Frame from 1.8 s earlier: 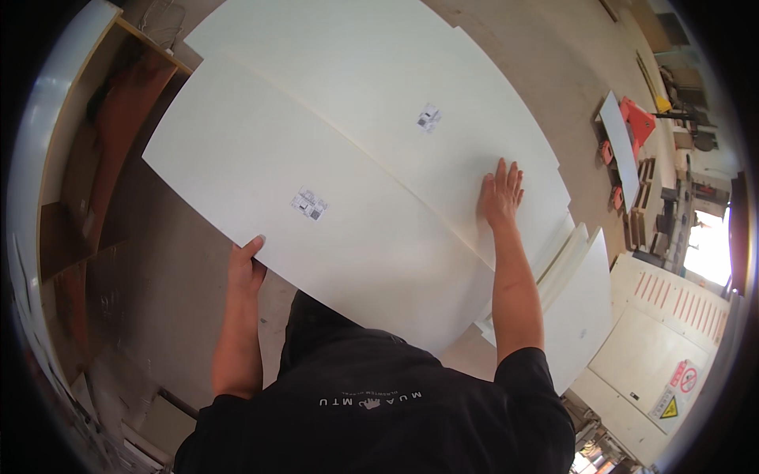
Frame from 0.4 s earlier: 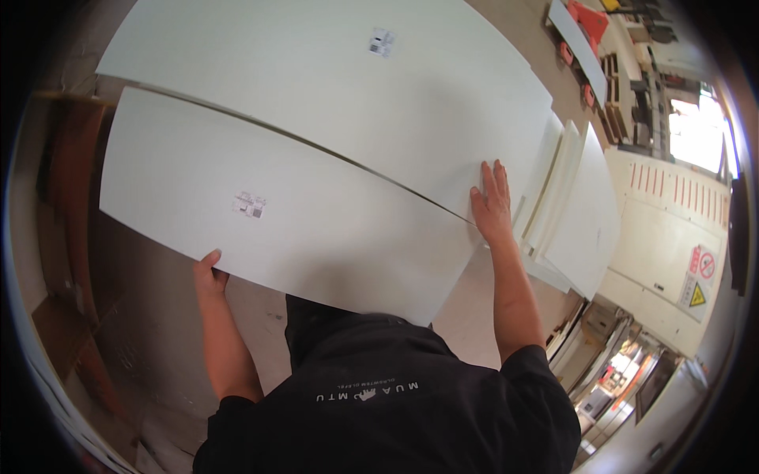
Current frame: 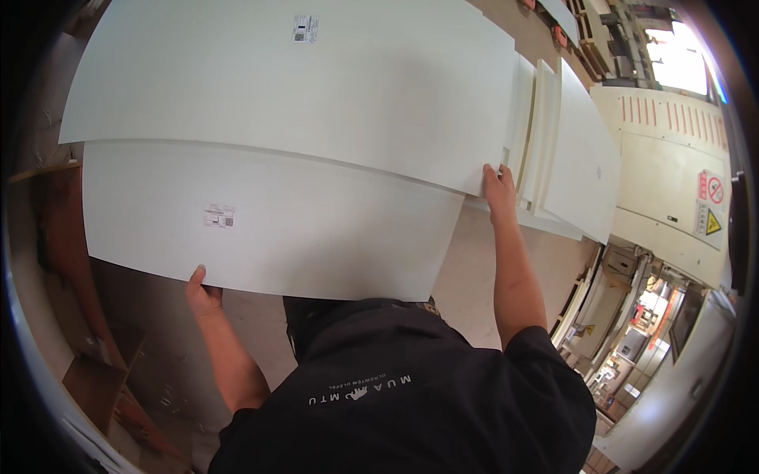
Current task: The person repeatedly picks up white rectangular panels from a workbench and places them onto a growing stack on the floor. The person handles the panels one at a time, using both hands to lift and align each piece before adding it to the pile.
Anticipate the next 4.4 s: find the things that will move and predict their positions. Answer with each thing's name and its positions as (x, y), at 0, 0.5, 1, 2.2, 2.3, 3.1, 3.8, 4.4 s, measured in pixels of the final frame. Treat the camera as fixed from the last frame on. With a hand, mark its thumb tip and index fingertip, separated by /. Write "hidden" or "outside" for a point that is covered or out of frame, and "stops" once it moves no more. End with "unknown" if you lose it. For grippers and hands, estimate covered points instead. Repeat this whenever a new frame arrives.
narrow white panel with label: (261, 220) (283, 203) (295, 198) (251, 173) (250, 172) (234, 171) (192, 160) (192, 160)
large long white panel with label: (302, 69) (304, 55) (305, 54) (284, 45) (285, 46) (287, 52) (303, 45) (228, 19)
left hand: (200, 269)/(195, 251) (231, 224)/(226, 208) (228, 204)/(240, 191) (212, 189)/(223, 170) (213, 185)/(224, 166) (187, 180)/(189, 186) (325, 138)/(298, 110) (289, 166)/(285, 146)
right hand: (487, 164)/(500, 168) (495, 150)/(498, 171) (489, 163)/(495, 181) outside outside outside outside outside

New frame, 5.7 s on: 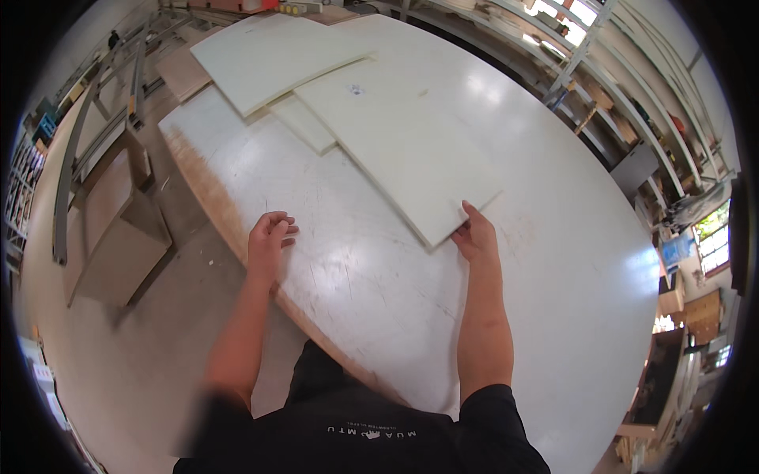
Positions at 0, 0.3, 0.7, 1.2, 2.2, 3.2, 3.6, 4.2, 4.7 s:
long narrow white panel with label: (391, 145) (402, 179) (430, 220) (502, 295) (602, 320) stops
wide white panel with label: (273, 57) (273, 57) (273, 57) (273, 57) (262, 69) (333, 186) (408, 385) outside outside
left hand: (285, 224)/(288, 217) (348, 170)/(354, 178) (382, 205)/(381, 200) (465, 295)/(467, 294) (251, 128)/(255, 131) (240, 187)/(261, 176) (282, 272)/(312, 295) outside outside
right hand: (464, 205)/(459, 206) (465, 242)/(472, 241) (499, 369)/(507, 353) (490, 462)/(493, 453) (450, 277)/(450, 275) (418, 399)/(417, 397) outside outside unknown

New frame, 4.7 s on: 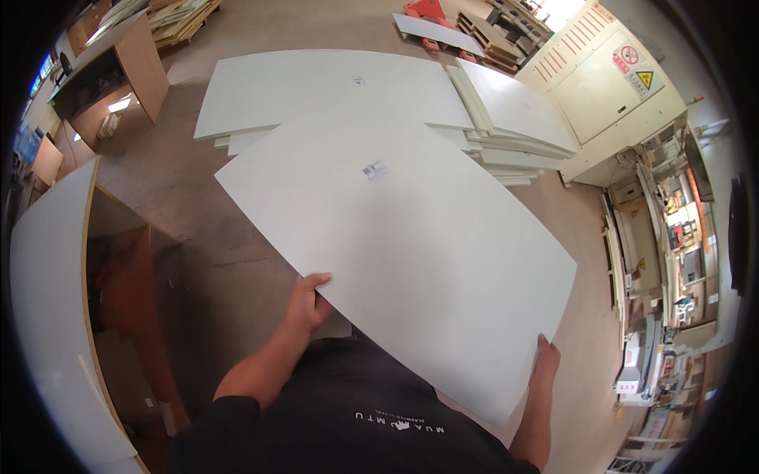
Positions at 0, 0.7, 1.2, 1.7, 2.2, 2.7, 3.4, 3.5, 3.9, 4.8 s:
wide white panel with label: (397, 243) (386, 83) (376, 74) (355, 83) (343, 84) stops
left hand: (326, 275)/(332, 261) (331, 154)/(336, 162) (327, 143)/(319, 143) (321, 143)/(300, 133) (319, 252)/(318, 256) (299, 407)/(300, 402) outside outside outside outside
right hand: (541, 335)/(538, 335) (487, 119)/(496, 129) (446, 125)/(450, 114) (445, 135)/(446, 120) (423, 116)/(421, 107) (167, 235)/(143, 228) outside unknown

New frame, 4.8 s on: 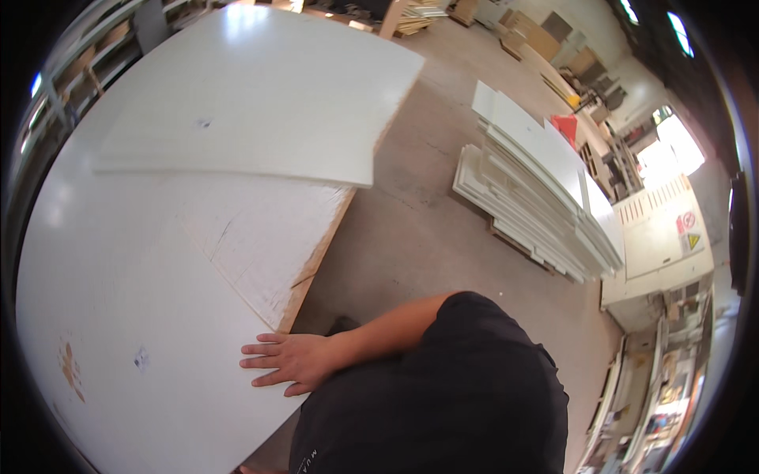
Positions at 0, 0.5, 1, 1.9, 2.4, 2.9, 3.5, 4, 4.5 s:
short white panel with label: (160, 355) (156, 345) (190, 359) (497, 195) (549, 209) (557, 181) (551, 152) (542, 146) (544, 140)
left hand: (226, 464)/(220, 462) (219, 432)/(229, 419) (241, 394)/(251, 382) (422, 191)/(419, 192) (495, 170)/(493, 174) (510, 165)/(505, 167) (514, 153)/(513, 161) (500, 142)/(494, 133) (504, 140)/(499, 131)
right hand: (288, 396)/(252, 380) (268, 345)/(262, 321) (279, 338)/(277, 321) (530, 253)/(520, 256) (558, 266)/(552, 271) (575, 233)/(571, 238) (570, 185)/(569, 193) (560, 194)/(565, 191) (562, 194)/(567, 194)

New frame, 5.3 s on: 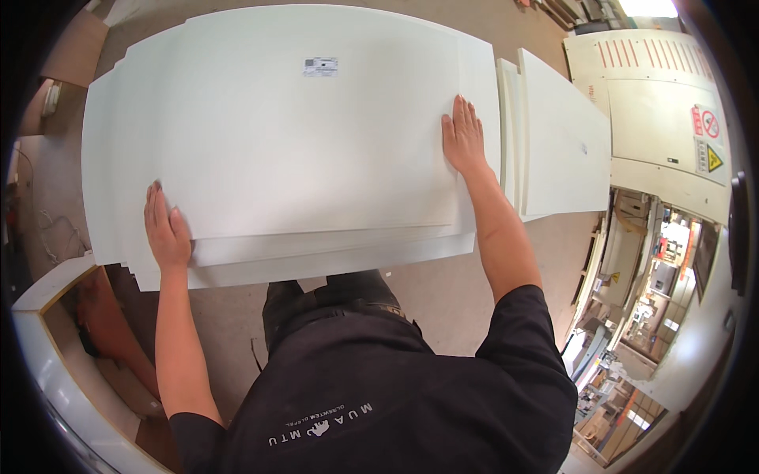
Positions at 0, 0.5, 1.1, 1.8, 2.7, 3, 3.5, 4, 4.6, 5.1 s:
long narrow white panel with label: hidden hidden hidden hidden (131, 457) (131, 457) (129, 458) (137, 461) (168, 465) (190, 466)
short white panel with label: (314, 113) (321, 111) (320, 114) (324, 118) (228, 143) stops
left hand: (172, 210)/(161, 189) (161, 221)/(152, 197) (162, 219)/(153, 195) (162, 214)/(153, 190) (246, 374)/(241, 370) (285, 411)/(286, 408) (275, 415)/(275, 409) (204, 465)/(202, 453) (207, 463)/(200, 453) (235, 462)/(229, 452)
right hand: (446, 119)/(460, 99) (447, 31)/(458, 21) (447, 134)/(459, 111) (458, 75)/(466, 59) (262, 277)/(233, 258) (148, 339)/(125, 342) (137, 441)/(127, 436) (146, 441)/(131, 434) (150, 423)/(145, 411) (172, 424)/(170, 412)

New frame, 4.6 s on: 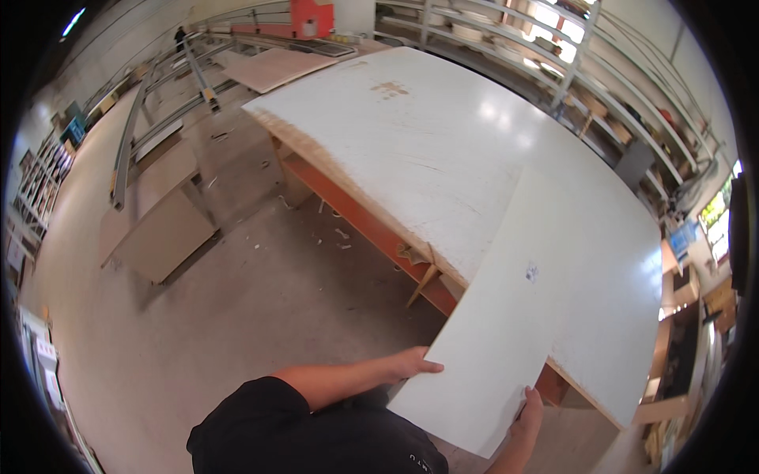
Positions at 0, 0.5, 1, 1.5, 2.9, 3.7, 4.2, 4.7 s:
long narrow white panel with label: (504, 308) (477, 356) (466, 359) (480, 342) (553, 199) (571, 184) (585, 204) (585, 184)
left hand: (445, 370)/(450, 361) (404, 405)/(410, 396) (391, 401)/(401, 394) (399, 382)/(404, 377) (473, 215)/(479, 201) (491, 156)/(486, 142) (516, 163)/(516, 152) (535, 155)/(524, 150)
right hand: (526, 388)/(525, 381) (498, 415)/(497, 410) (488, 428)/(487, 420) (493, 412)/(488, 409) (550, 256)/(558, 240) (556, 192)/(562, 189) (576, 208)/(584, 206) (580, 208)/(588, 202)

